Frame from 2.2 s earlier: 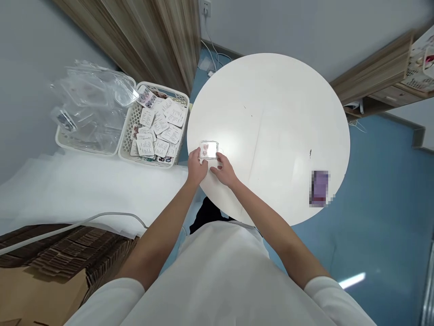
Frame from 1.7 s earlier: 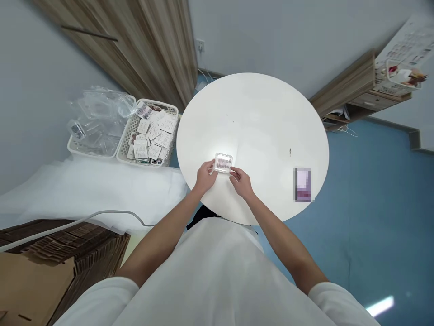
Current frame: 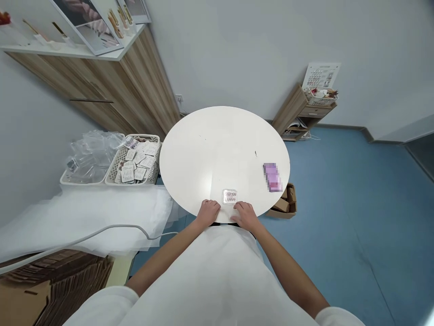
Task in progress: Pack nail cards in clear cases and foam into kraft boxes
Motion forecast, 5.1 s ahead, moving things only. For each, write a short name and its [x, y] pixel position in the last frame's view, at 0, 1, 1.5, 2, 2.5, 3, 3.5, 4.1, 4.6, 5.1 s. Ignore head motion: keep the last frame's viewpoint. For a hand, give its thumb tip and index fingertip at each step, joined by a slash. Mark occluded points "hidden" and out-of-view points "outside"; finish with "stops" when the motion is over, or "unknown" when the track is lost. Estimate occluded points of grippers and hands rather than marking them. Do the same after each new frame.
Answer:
white foam wrapping sheet: [229, 177] [229, 174] [228, 173] [229, 173] [229, 177] [226, 179] [227, 180] [225, 187] [224, 183] [225, 183]
left hand: [219, 209]/[221, 211] [216, 204]/[216, 202] [222, 205]/[228, 199] [225, 207]/[227, 201] [225, 200]/[226, 200] [221, 198]/[220, 199] [212, 193]/[210, 188] [223, 213]/[224, 205] [215, 194]/[211, 198] [217, 200]/[219, 187]
right hand: [234, 217]/[234, 210] [241, 200]/[241, 202] [240, 200]/[236, 196] [233, 208]/[231, 200] [233, 202]/[233, 200] [231, 195]/[231, 198] [245, 195]/[243, 189] [229, 214]/[229, 204] [232, 193]/[234, 195] [232, 201]/[232, 190]

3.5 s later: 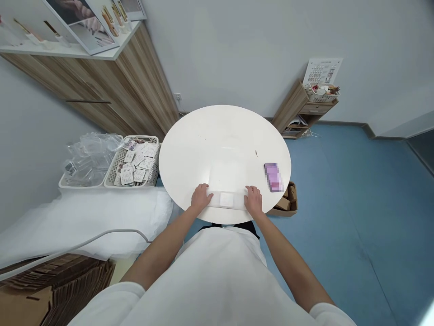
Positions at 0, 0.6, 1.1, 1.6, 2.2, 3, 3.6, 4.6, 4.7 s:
white foam wrapping sheet: [227, 180] [225, 187] [224, 183] [224, 183] [225, 191] [226, 187] stops
left hand: [212, 194]/[210, 189] [224, 214]/[225, 206] [215, 195]/[211, 199] [217, 201]/[219, 188] [223, 207]/[222, 204] [216, 198]/[217, 192] [223, 205]/[226, 194] [234, 214]/[238, 198] [233, 215]/[239, 201]
right hand: [246, 196]/[244, 190] [230, 215]/[229, 205] [233, 194]/[234, 196] [232, 202]/[232, 191] [232, 209]/[232, 203] [246, 196]/[251, 189] [238, 189]/[243, 185] [239, 197]/[235, 193] [240, 198]/[235, 193]

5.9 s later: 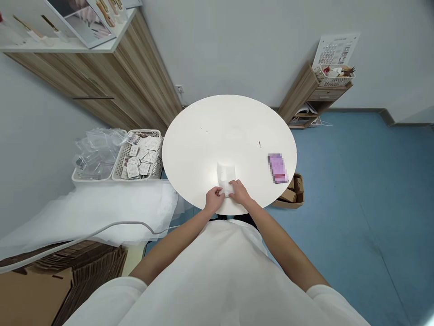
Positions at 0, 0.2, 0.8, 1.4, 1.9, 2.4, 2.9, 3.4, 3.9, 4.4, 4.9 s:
white foam wrapping sheet: [227, 181] [227, 180] [228, 181] [227, 182] [226, 184] [226, 181] [226, 181] [226, 182] [213, 178] [176, 157] [173, 155]
left hand: [223, 195]/[224, 192] [228, 196]/[231, 194] [225, 195]/[228, 186] [227, 197]/[231, 184] [226, 191]/[226, 188] [222, 181]/[219, 181] [220, 181]/[215, 182] [222, 183]/[217, 184] [208, 182]/[207, 180] [170, 164]/[169, 159] [171, 163]/[167, 157]
right hand: [230, 195]/[229, 184] [232, 195]/[229, 185] [232, 188]/[231, 184] [232, 198]/[225, 183] [229, 193]/[228, 191] [230, 178]/[233, 173] [234, 183]/[237, 180] [235, 185]/[234, 183] [220, 181]/[220, 179] [182, 163]/[182, 158] [179, 164]/[181, 155]

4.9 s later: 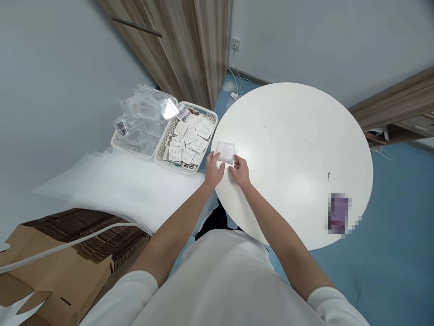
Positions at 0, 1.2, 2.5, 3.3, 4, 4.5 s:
kraft cardboard mailer box: [47, 276] [47, 276] [48, 282] [29, 312] [101, 280] [240, 234]
left hand: [223, 164]/[220, 154] [199, 265]/[195, 250] [75, 306]/[90, 296] outside [121, 319]/[91, 325] [217, 265]/[198, 245]
right hand: [231, 168]/[235, 156] [224, 239]/[220, 229] [79, 274]/[79, 268] [63, 323]/[61, 277] [143, 284]/[144, 252] [294, 266]/[295, 240]

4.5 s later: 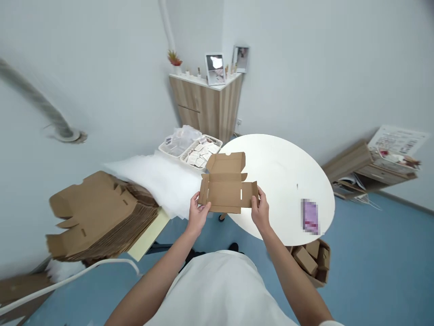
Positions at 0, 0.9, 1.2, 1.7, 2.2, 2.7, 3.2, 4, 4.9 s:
kraft cardboard mailer box: [226, 185] [267, 193] [261, 183] [261, 183] [270, 187] [272, 191] [270, 187] [271, 187] [267, 187]
left hand: [209, 203]/[199, 193] [243, 195]/[238, 183] [244, 186]/[236, 174] [245, 199]/[235, 189] [251, 206]/[239, 193] [247, 187]/[242, 176] [245, 190]/[246, 191] [250, 208]/[252, 188] [249, 209]/[258, 188]
right hand: [255, 198]/[257, 186] [265, 221]/[278, 216] [275, 217]/[286, 216] [286, 192]/[295, 191] [284, 194]/[293, 188] [275, 216]/[283, 208] [282, 208]/[281, 203] [279, 199]/[278, 190] [277, 205]/[277, 195]

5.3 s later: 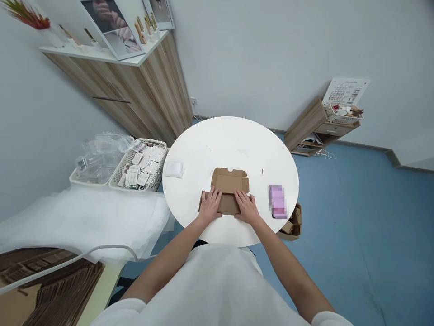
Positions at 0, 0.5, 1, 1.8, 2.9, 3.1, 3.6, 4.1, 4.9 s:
left hand: [221, 215]/[222, 192] [206, 208]/[204, 199] [216, 206]/[212, 199] [210, 209]/[210, 205] [213, 226]/[213, 194] [214, 227]/[214, 194] [213, 228]/[213, 197] [219, 227]/[218, 196] [220, 209]/[216, 196]
right hand: [235, 216]/[234, 193] [236, 215]/[234, 194] [234, 217]/[232, 194] [233, 224]/[231, 197] [244, 216]/[244, 206] [235, 213]/[237, 205] [238, 211]/[239, 212] [242, 213]/[243, 212] [249, 209]/[246, 202]

